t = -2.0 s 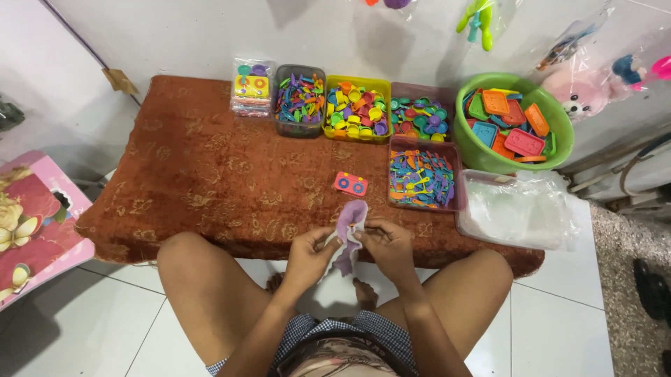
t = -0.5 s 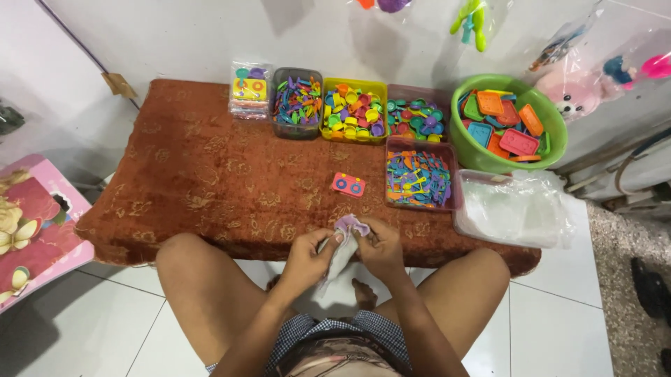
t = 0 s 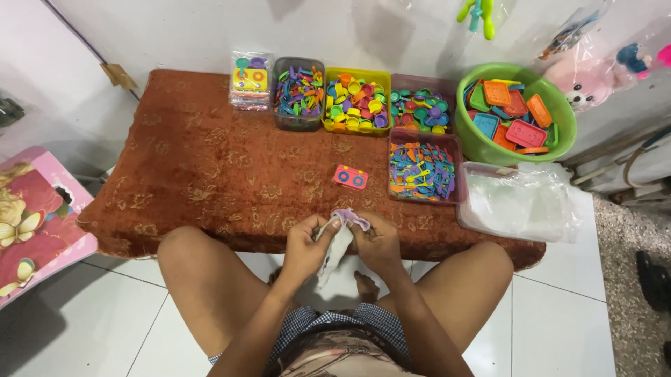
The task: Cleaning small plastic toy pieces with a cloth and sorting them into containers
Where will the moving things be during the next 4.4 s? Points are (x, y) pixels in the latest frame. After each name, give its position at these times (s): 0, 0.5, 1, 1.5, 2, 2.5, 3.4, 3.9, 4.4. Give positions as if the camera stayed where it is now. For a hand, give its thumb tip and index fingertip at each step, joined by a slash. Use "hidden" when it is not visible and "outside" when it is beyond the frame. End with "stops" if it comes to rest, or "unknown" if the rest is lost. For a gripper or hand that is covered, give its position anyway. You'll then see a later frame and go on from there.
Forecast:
left hand: (341, 223)/(338, 236) (346, 234)/(347, 225) (342, 230)/(348, 227) (342, 231)/(342, 223) (339, 231)/(337, 221) (342, 233)/(339, 220) (337, 231)/(338, 219) (343, 237)/(338, 227) (330, 235)/(331, 220)

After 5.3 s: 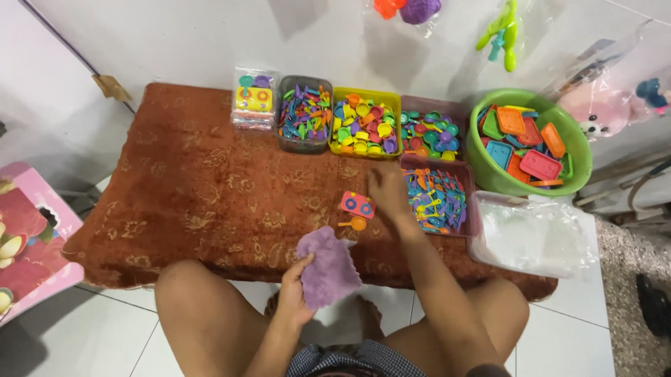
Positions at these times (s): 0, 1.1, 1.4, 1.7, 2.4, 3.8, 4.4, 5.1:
purple and white cloth: (327, 267) (339, 261) (357, 284) (358, 284) (359, 300) (350, 294) (361, 304) (358, 294)
yellow toy pot: hidden (338, 263) (351, 277) (354, 280) (360, 280) (357, 283) hidden hidden
left hand: (311, 260)/(323, 251) (335, 275)/(328, 259) (345, 284)/(338, 269) (352, 291)/(348, 283) (353, 294)/(349, 275) (341, 292)/(350, 276) (351, 297)/(356, 283) (353, 289)/(357, 283)
right hand: (371, 176)/(372, 168) (349, 271)/(352, 265) (364, 280)/(361, 272) (359, 296)/(365, 278) (369, 284)/(370, 277) (355, 311)/(359, 308) (367, 317)/(371, 324) (368, 317)/(369, 318)

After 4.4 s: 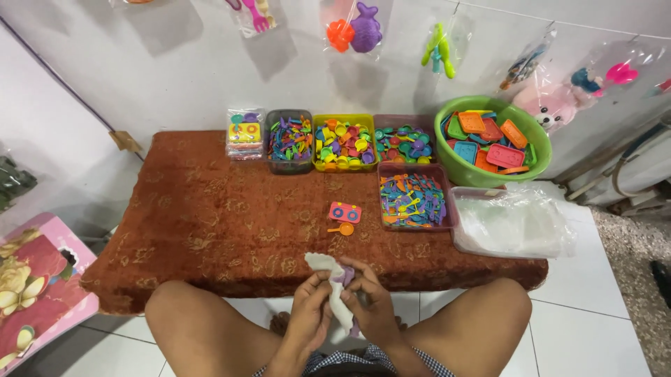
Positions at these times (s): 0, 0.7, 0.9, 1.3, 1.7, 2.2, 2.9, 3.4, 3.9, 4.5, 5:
purple and white cloth: (337, 289) (331, 278) (336, 280) (338, 285) (334, 268) (335, 269) (344, 269) (338, 271) (340, 265) (331, 272) (333, 281)
yellow toy pot: hidden hidden hidden hidden hidden hidden hidden hidden (350, 262) (347, 281) (345, 281)
left hand: (329, 286)/(334, 274) (328, 275)/(331, 271) (336, 287)/(336, 267) (336, 293)/(335, 267) (334, 278)/(337, 258) (336, 282)/(337, 260) (343, 280)/(337, 258) (326, 269)/(326, 254) (339, 285)/(338, 261) (337, 285)/(334, 265) (335, 281)/(330, 263)
right hand: (340, 297)/(344, 303) (341, 297)/(341, 296) (347, 292)/(346, 294) (350, 285)/(347, 289) (342, 288)/(335, 282) (344, 291)/(343, 290) (354, 277)/(343, 276) (354, 281)/(359, 253) (362, 287)/(355, 262) (342, 296)/(339, 275) (340, 298)/(345, 271)

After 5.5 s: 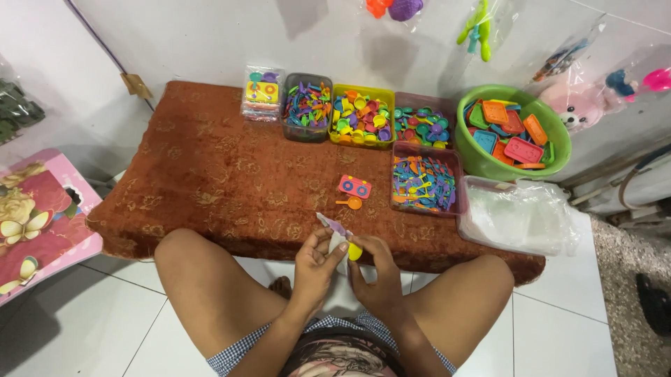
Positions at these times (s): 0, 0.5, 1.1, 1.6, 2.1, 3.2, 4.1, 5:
purple and white cloth: (337, 245) (339, 247) (338, 249) (339, 245) (341, 239) (342, 239) (329, 250) (348, 255)
yellow toy pot: (354, 250) (355, 249) (353, 249) (353, 252) (352, 245) (359, 234) (351, 241) (342, 241)
left hand: (344, 250)/(339, 229) (344, 250)/(337, 230) (341, 247)/(337, 230) (340, 247)/(336, 234) (331, 241)/(340, 232) (332, 244)/(339, 228) (316, 239)/(328, 237) (344, 245)/(337, 232)
right hand: (351, 268)/(353, 240) (351, 264)/(363, 238) (350, 266)/(359, 239) (351, 267)/(352, 242) (353, 263)/(356, 240) (356, 245)/(369, 232) (345, 249)/(360, 236) (371, 252)/(362, 250)

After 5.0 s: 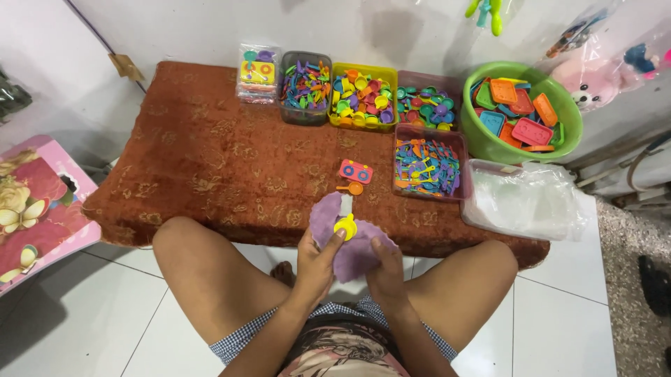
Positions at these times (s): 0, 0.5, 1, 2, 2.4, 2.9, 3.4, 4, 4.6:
purple and white cloth: (351, 241) (336, 240) (347, 236) (367, 230) (358, 246) (367, 245) (362, 248) (357, 247) (357, 243)
left hand: (347, 231)/(339, 217) (330, 226)/(328, 216) (343, 229)/(338, 218) (332, 233)/(324, 214) (347, 242)/(346, 227) (354, 251)/(349, 223) (350, 253)/(348, 228) (342, 268)/(355, 233) (340, 263)/(351, 224)
right hand: (375, 237)/(365, 235) (357, 251)/(354, 248) (368, 244)/(362, 243) (374, 234)/(384, 235) (361, 244)/(363, 240) (366, 247)/(368, 236) (363, 244)/(369, 243) (365, 242)/(368, 240) (369, 241)/(374, 232)

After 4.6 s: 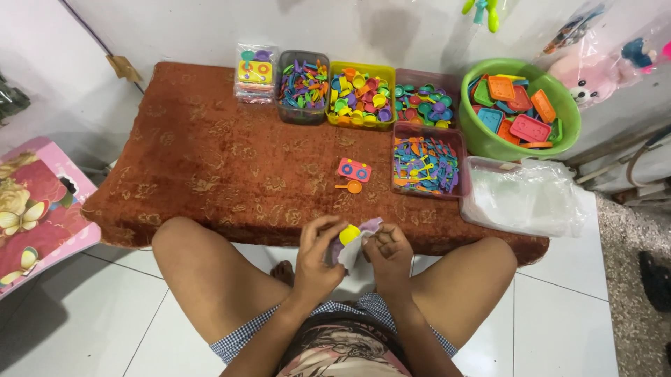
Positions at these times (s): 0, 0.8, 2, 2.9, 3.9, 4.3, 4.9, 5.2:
purple and white cloth: (354, 242) (355, 240) (351, 250) (360, 237) (334, 255) (334, 252) (336, 242) (347, 239)
yellow toy pot: (349, 235) (346, 232) hidden (352, 248) hidden hidden (336, 238) (344, 231)
left hand: (337, 262)/(348, 222) (332, 264)/(345, 227) (342, 262)/(351, 231) (350, 252)/(360, 237) (326, 229)/(336, 247) (319, 228)/(334, 243) (321, 228)/(330, 235) (325, 219)/(325, 221)
right hand: (366, 240)/(371, 231) (360, 238)/(374, 232) (361, 237)/(367, 227) (366, 238)/(372, 223) (330, 269)/(339, 237) (330, 264)/(335, 234) (339, 245)/(350, 223) (368, 235)/(374, 217)

